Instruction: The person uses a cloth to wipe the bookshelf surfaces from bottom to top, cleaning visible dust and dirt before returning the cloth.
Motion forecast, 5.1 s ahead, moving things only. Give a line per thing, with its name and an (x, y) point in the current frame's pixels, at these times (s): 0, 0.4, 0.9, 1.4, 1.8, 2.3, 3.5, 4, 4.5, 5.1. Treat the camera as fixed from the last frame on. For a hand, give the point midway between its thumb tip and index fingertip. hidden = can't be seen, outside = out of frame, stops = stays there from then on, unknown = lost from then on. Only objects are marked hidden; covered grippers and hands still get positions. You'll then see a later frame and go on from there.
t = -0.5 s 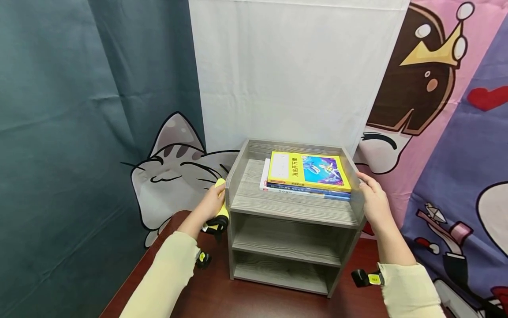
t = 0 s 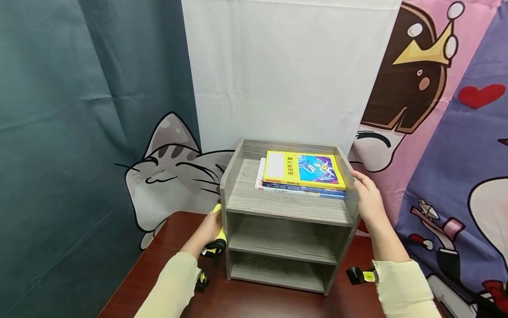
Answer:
yellow cleaning cloth: (218, 233) (216, 210) (216, 180) (217, 213) (218, 229) (220, 242) (223, 269) (222, 258) (223, 268) (223, 267)
left hand: (225, 213) (221, 188) (220, 158) (223, 192) (224, 209) (226, 221) (225, 250) (225, 237) (225, 249) (224, 248)

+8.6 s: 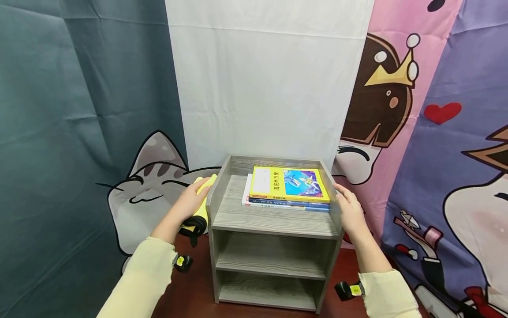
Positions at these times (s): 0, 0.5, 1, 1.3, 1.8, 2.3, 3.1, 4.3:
yellow cleaning cloth: (202, 206) (201, 206) (202, 224) (205, 246) (208, 269) (210, 288) (205, 275) hidden
left hand: (208, 180) (208, 180) (209, 199) (210, 222) (213, 247) (213, 266) (207, 256) unknown

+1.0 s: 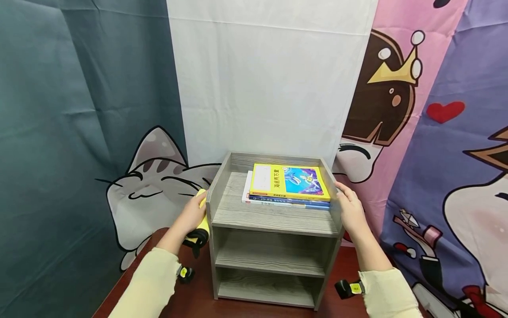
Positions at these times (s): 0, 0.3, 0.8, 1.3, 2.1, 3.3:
yellow cleaning cloth: (202, 222) (204, 243) (208, 265) (209, 285) (204, 272) hidden
left hand: (209, 196) (209, 220) (213, 244) (213, 263) (206, 253) unknown

